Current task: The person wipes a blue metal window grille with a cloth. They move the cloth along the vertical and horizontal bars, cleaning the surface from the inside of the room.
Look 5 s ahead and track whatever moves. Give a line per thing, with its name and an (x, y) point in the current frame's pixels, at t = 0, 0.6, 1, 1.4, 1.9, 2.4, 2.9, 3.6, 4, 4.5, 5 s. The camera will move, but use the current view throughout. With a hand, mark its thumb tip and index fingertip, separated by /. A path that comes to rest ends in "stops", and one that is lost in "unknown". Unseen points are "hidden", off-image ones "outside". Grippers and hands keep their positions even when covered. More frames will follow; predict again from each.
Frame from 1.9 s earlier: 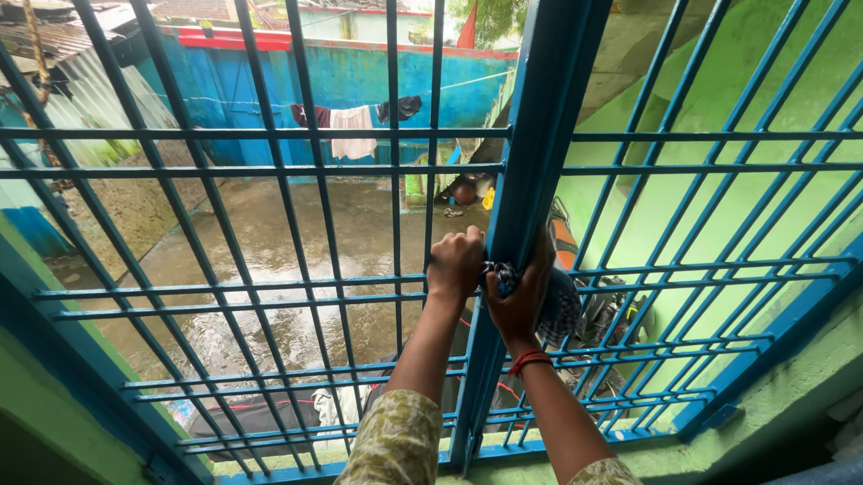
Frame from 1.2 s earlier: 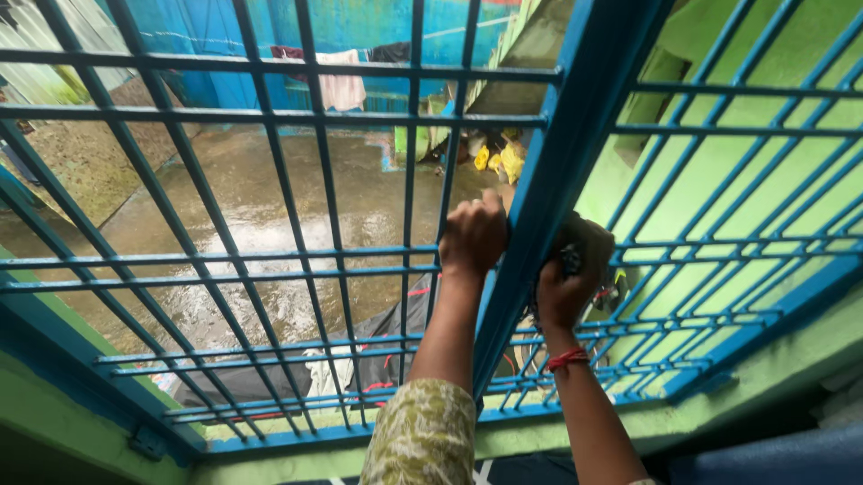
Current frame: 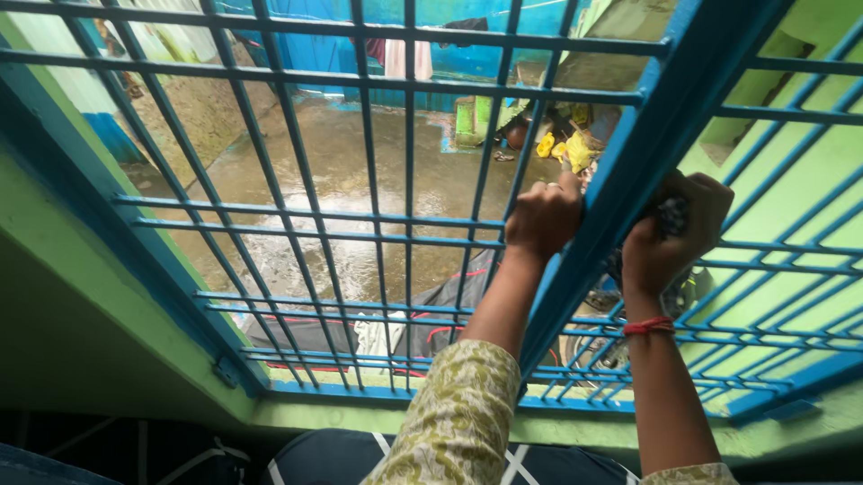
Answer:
blue and white checkered cloth: (667, 220) (643, 263) (654, 239) (648, 260) (641, 275) (644, 272) (632, 256) (620, 257) (644, 214) (630, 301) (574, 333)
left hand: (574, 186)/(563, 188) (576, 189)/(566, 194) (580, 187)/(564, 201) (582, 188)/(566, 200) (584, 186)/(567, 200) (584, 185)/(566, 199) (583, 187)/(566, 201) (581, 182)/(565, 197) (582, 182)/(565, 196) (578, 183)/(565, 193) (623, 224)/(617, 191)
right hand: (656, 217)/(665, 198) (636, 246)/(636, 238) (647, 220)/(652, 214) (644, 245)/(651, 231) (636, 247)/(645, 237) (637, 238)/(647, 240) (623, 231)/(633, 238) (610, 232)/(620, 236) (634, 211)/(650, 188) (569, 254)/(589, 235) (627, 227)/(626, 223)

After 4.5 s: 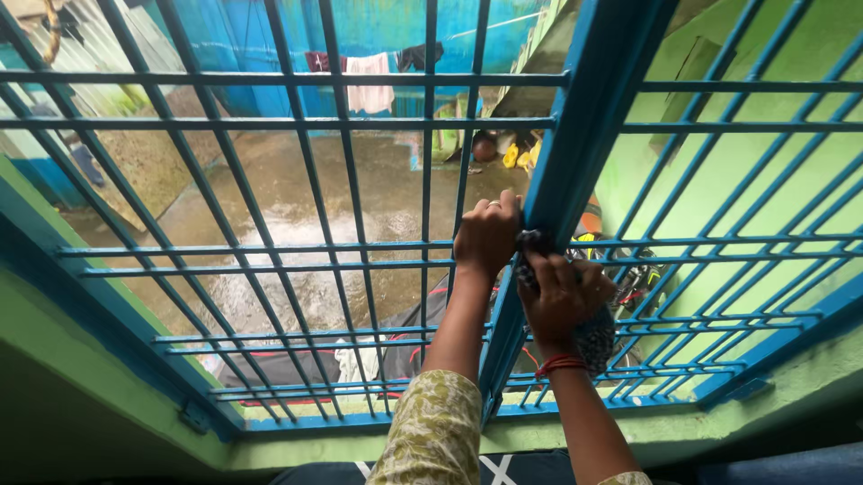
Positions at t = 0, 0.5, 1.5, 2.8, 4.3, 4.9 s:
blue and white checkered cloth: (573, 307) (523, 345) (474, 316) (476, 339) (495, 348) (560, 273)
left hand: (517, 199)/(506, 209) (553, 237)/(546, 206) (544, 245)/(545, 234) (534, 280)/(541, 268) (531, 277)/(539, 248) (560, 222)/(514, 180)
right hand: (513, 268)/(531, 247) (560, 239)/(560, 234) (579, 269)/(567, 244) (558, 274)/(549, 256) (551, 267)/(543, 251) (543, 270)/(545, 256)

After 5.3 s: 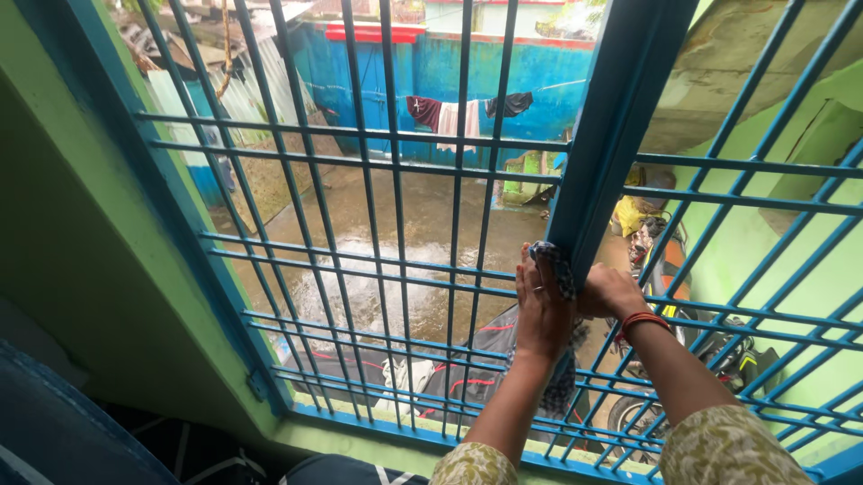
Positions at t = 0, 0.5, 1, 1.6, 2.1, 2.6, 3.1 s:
blue and white checkered cloth: (561, 317) (580, 351) (594, 307) (480, 210) (494, 237) (426, 223) (431, 214)
left hand: (568, 289)/(534, 253) (582, 273)/(558, 270) (616, 238)/(603, 198) (510, 167)/(533, 127) (520, 154)/(544, 128) (417, 159)/(439, 121) (440, 141)/(448, 136)
right hand: (573, 300)/(577, 291) (600, 293)/(608, 263) (621, 230)/(638, 221) (539, 160)/(543, 125) (542, 205)/(541, 122) (520, 222)/(530, 138) (505, 211)/(543, 131)

